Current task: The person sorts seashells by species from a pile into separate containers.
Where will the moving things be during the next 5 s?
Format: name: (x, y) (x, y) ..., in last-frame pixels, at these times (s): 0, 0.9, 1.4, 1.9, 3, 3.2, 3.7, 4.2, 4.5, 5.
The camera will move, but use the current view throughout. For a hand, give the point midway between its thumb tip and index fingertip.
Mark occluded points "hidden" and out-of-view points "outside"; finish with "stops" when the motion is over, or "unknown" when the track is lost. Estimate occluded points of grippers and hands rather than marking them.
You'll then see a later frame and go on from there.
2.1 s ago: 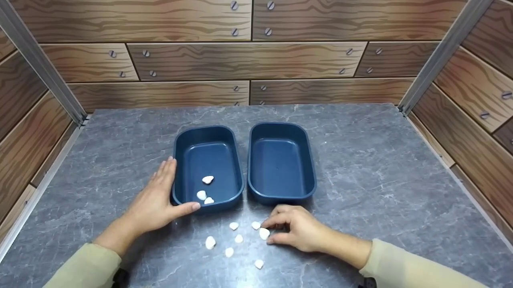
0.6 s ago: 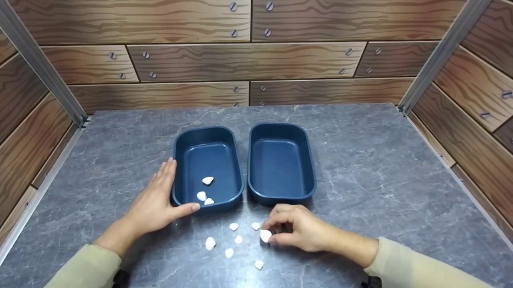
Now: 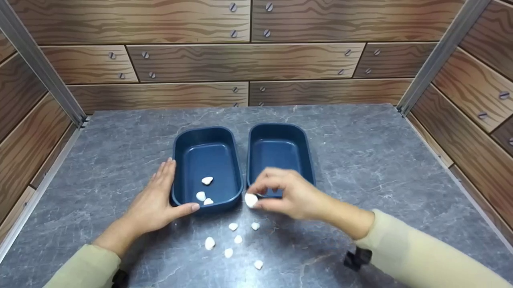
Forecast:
white seashell: (251, 200) (220, 152) (215, 152) (214, 154) (214, 170) stops
right hand: (258, 204) (229, 156) (224, 156) (223, 158) (219, 169) (219, 180) (223, 222) (219, 241) (216, 244) (216, 245)

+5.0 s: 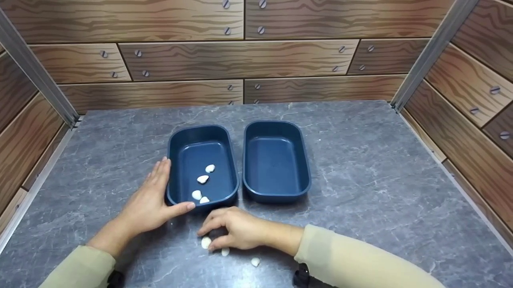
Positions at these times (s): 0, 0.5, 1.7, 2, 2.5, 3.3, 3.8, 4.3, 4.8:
white seashell: (206, 242) (206, 243) (205, 241) (204, 241) (202, 236) (213, 207) (215, 172) stops
right hand: (212, 243) (213, 244) (213, 244) (213, 242) (212, 239) (220, 209) (222, 175) (220, 168) (220, 171)

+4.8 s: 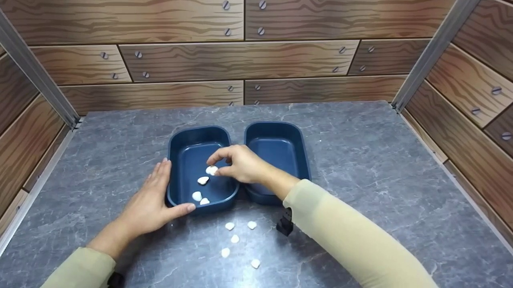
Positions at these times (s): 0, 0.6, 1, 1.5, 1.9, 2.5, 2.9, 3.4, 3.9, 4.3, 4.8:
white seashell: (214, 170) (213, 194) stops
right hand: (220, 172) (232, 162) (263, 150) (293, 150) (303, 164) (303, 172) stops

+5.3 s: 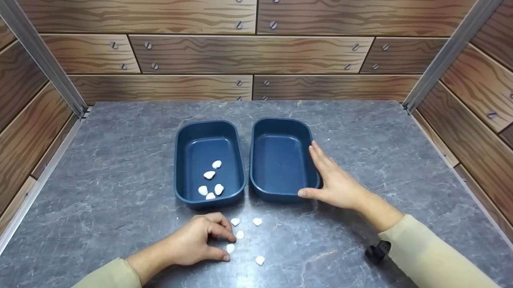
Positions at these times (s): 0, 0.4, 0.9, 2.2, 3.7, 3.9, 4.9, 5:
small white seashell: (230, 248) (231, 248) (230, 247) (231, 246) (257, 148) (262, 139) (274, 137) (274, 137)
left hand: (243, 250) (242, 250) (242, 250) (243, 250) (267, 153) (270, 144) (283, 141) (283, 141)

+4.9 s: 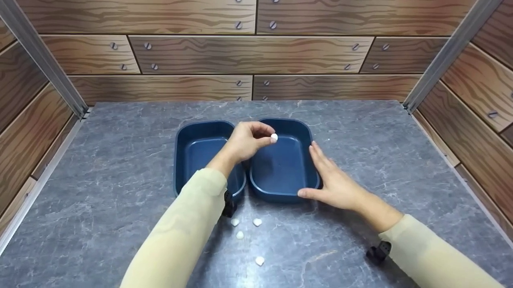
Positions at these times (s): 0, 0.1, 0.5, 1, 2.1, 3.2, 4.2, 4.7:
small white seashell: (274, 138) (274, 137) (279, 142) (280, 145) (300, 178) stops
left hand: (283, 141) (283, 141) (288, 145) (289, 148) (289, 140) (262, 211) (246, 233) (245, 233)

